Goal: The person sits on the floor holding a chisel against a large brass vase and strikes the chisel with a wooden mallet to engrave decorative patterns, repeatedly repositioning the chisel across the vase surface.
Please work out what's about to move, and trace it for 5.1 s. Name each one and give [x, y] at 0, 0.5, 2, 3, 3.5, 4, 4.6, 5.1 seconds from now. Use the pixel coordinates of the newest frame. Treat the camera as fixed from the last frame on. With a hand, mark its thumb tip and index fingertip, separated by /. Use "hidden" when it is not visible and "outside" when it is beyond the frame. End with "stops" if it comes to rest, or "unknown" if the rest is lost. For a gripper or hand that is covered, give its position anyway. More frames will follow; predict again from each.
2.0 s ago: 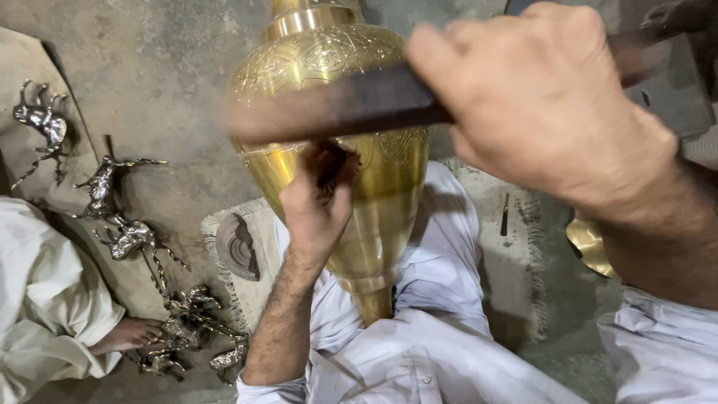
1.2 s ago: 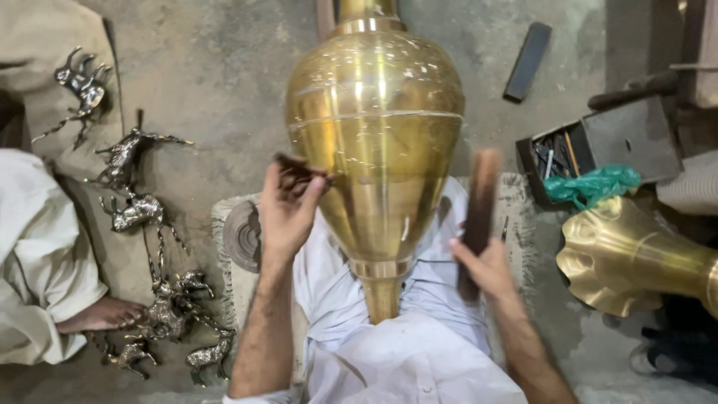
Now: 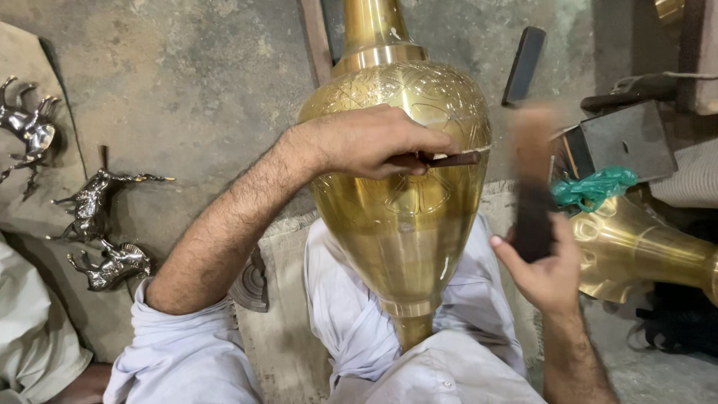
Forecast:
dark wooden mallet stick: [534, 191] [518, 196] [569, 196] [575, 196] [606, 211] [508, 191] [602, 206] [566, 190]
thick dark engraving chisel: [451, 160] [457, 169] [449, 174] [442, 178] [437, 180] stops
left hand: [424, 177]/[456, 156] [424, 182]/[454, 162] [422, 187]/[452, 170] [415, 188]/[446, 174] [410, 190]/[442, 175] [411, 188]/[440, 174] [412, 189]/[446, 172] [410, 191]/[440, 175]
right hand: [494, 238]/[520, 217] [483, 242]/[512, 223] [481, 233]/[500, 237] [488, 227]/[518, 219] [495, 230]/[532, 210] [478, 241]/[509, 216] [486, 223]/[524, 207] [487, 223]/[516, 208]

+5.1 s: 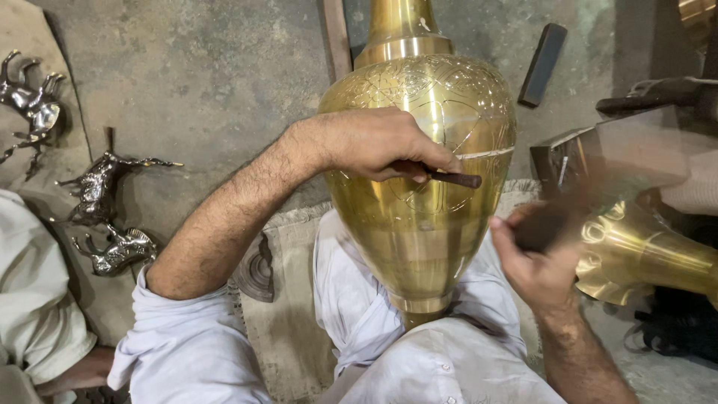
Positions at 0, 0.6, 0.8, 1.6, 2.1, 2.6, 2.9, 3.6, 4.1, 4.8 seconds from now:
dark wooden mallet stick: [583, 193] [543, 181] [496, 183] [486, 140] [468, 87] [442, 64] [441, 65] [425, 59] [413, 54] [413, 44]
thick dark engraving chisel: [453, 178] [445, 179] [439, 179] [424, 150] [401, 124] [386, 119] [385, 123] [383, 125] [380, 129] [376, 134]
left hand: [427, 188]/[457, 172] [420, 185]/[457, 170] [419, 189]/[446, 177] [405, 169]/[432, 139] [396, 154]/[397, 114] [394, 149]/[383, 112] [396, 147]/[384, 108] [396, 148]/[383, 113] [394, 150]/[379, 114] [392, 152]/[372, 118]
right hand: [501, 223]/[531, 208] [498, 217]/[538, 195] [494, 224]/[520, 201] [512, 185]/[530, 156] [520, 130]/[525, 78] [496, 88]/[481, 29] [503, 87]/[501, 46] unknown

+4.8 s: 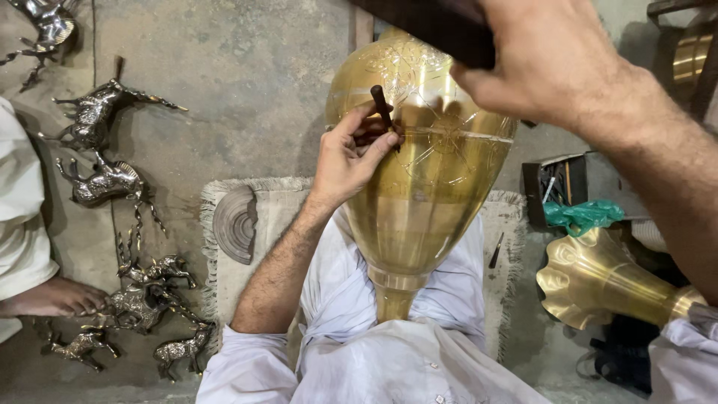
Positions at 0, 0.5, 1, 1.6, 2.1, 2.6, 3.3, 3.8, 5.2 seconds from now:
dark wooden mallet stick: [438, 22] [425, 22] [412, 21] [612, 66] [506, 154] [573, 142] [629, 123] [626, 130] [635, 133]
thick dark engraving chisel: [384, 112] [383, 116] [383, 119] [380, 110] [458, 127] [464, 129] [461, 125] [455, 129] [454, 130]
left hand: [395, 132]/[383, 96] [393, 136]/[383, 100] [392, 138]/[382, 103] [391, 129]/[385, 95] [440, 148]/[467, 111] [441, 151]/[473, 118] [439, 146]/[467, 114] [434, 151]/[463, 119] [432, 153]/[464, 120]
right hand: [465, 71]/[465, 15] [474, 76]/[472, 24] [479, 75]/[470, 22] [534, 120]/[557, 76] [505, 193]/[527, 177] [533, 171]/[557, 161] [536, 160]/[557, 157] [540, 161]/[559, 154] [540, 159]/[560, 151]

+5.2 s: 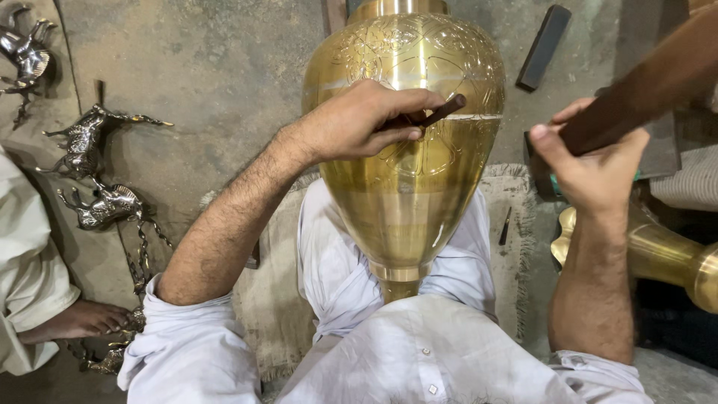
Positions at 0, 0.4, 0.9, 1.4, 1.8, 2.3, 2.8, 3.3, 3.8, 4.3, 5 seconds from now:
dark wooden mallet stick: [639, 90] [536, 112] [536, 111] [539, 116] [522, 129] [523, 130] [525, 166] [514, 135] [467, 16] [395, 61] [384, 66]
thick dark engraving chisel: [441, 112] [437, 118] [433, 123] [429, 126] [423, 133] [426, 136] [430, 160] [364, 121] [364, 127] [366, 128] [356, 138]
left hand: [421, 139]/[450, 99] [418, 141]/[446, 108] [415, 146]/[443, 112] [413, 148]/[438, 115] [408, 150]/[438, 120] [406, 154]/[436, 126] [404, 159]/[439, 155] [372, 141]/[370, 111] [372, 148]/[357, 118] [376, 145]/[361, 120] [369, 146]/[352, 135]
right hand: [538, 129]/[558, 119] [533, 133]/[551, 119] [538, 135]/[557, 120] [531, 136]/[550, 121] [528, 133]/[544, 125] [525, 141]/[544, 124] [519, 138]/[539, 135] [511, 151]/[529, 133] [497, 57]/[500, 7] [449, 47]/[426, 23] [434, 35]/[454, 14]

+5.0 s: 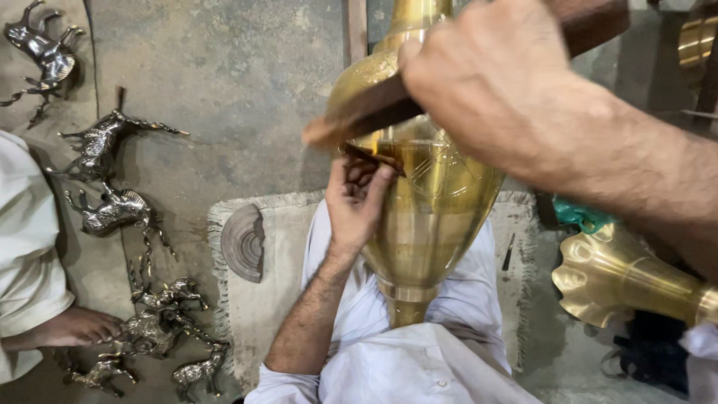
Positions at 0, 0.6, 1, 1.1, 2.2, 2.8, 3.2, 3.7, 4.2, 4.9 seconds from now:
large engraved brass vase: [421, 159] [421, 159] [421, 159] [421, 159] [421, 159] [426, 159] [425, 158] [442, 158] [438, 148] [442, 176]
dark wooden mallet stick: [409, 92] [497, 76] [436, 68] [441, 87] [489, 265] [494, 251] [494, 251] [494, 251] [494, 251] hidden
thick dark engraving chisel: [370, 157] [386, 148] [381, 148] [382, 148] [398, 244] [434, 127] [440, 124] [465, 128] [468, 109] [480, 184]
left hand: [382, 166]/[366, 155] [398, 168]/[392, 140] [395, 163]/[383, 137] [392, 159]/[379, 133] [413, 237]/[408, 218] [474, 82]/[456, 72] [473, 69]/[459, 39] [510, 46]/[499, 28] [513, 27]/[506, 15] [513, 100]/[506, 89]
right hand: [458, 67]/[478, 49] [547, 93]/[556, 65] [508, 98]/[503, 61] [517, 88]/[509, 56] [468, 273]/[493, 248] [487, 236]/[492, 218] [480, 251]/[483, 214] [503, 241]/[512, 211] [501, 238]/[516, 205] [488, 243]/[507, 213]

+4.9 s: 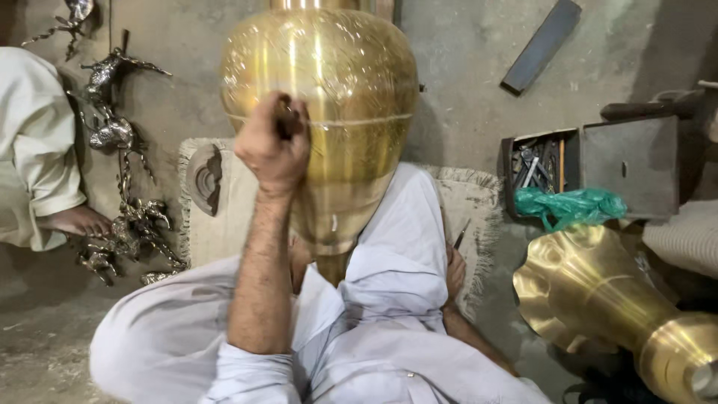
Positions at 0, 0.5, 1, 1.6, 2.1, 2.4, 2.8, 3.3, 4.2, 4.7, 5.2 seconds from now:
large engraved brass vase: [322, 121] [318, 142] [325, 136] [325, 136] [325, 136] [335, 132] [324, 115] [331, 141] [319, 141] stops
thick dark engraving chisel: [287, 114] [287, 155] [316, 246] [330, 291] [324, 291] [332, 294] [268, 286] [179, 255] [174, 268] [222, 227] [276, 180]
thin small metal chisel: [461, 236] [461, 236] [461, 236] [461, 236] [461, 236] [461, 236] [461, 236] [461, 236] hidden hidden [358, 231]
left hand: [322, 22]/[291, 4] [315, 73]/[283, 52] [320, 276]/[323, 260] [336, 283]/[334, 277] [334, 280]/[331, 270] [336, 283]/[336, 283] [268, 279]/[269, 246] [196, 256]/[188, 239] [162, 277]/[171, 249] [297, 265]/[294, 259] [267, 203]/[281, 171]
right hand: [433, 222]/[458, 192] [425, 229]/[455, 202] [427, 231]/[460, 208] [438, 231]/[460, 213] [329, 242]/[371, 189] [298, 240]/[328, 207] [258, 238]/[297, 208] [277, 246]/[322, 218] [495, 194]/[497, 185] [486, 195]/[495, 186] [365, 227]/[363, 217]

